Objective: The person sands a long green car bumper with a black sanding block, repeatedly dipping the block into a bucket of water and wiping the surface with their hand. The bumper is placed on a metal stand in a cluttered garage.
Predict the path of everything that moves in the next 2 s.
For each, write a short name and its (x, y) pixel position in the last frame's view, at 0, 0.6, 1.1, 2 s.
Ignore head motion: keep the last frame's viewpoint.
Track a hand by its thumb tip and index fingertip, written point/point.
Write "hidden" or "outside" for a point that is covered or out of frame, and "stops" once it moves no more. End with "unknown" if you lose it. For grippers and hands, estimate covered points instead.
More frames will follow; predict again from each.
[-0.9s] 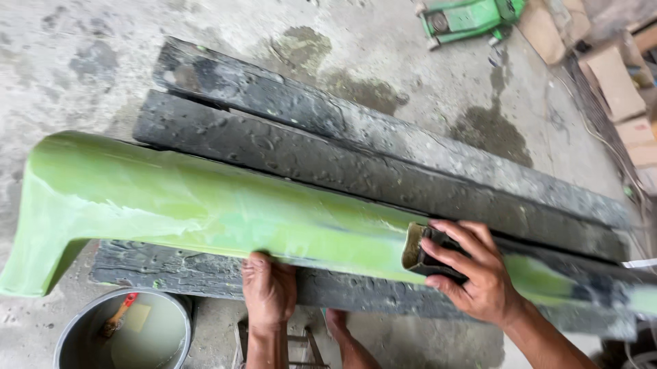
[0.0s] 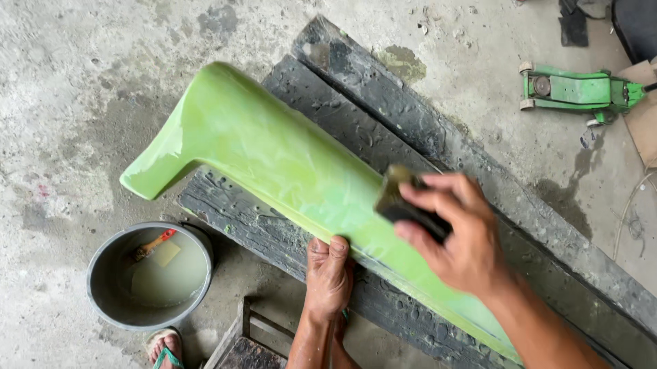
long green car bumper: (334, 195) (319, 183) (318, 187) (313, 190)
black sanding block with sandpaper: (413, 205) (371, 208) (351, 197) (271, 111)
left hand: (341, 242)/(349, 242) (332, 239)/(355, 217) (332, 237)/(360, 226) (327, 238)/(352, 222)
right hand: (403, 233)/(408, 198) (358, 226)/(367, 186) (333, 223)/(350, 184) (254, 148)/(278, 111)

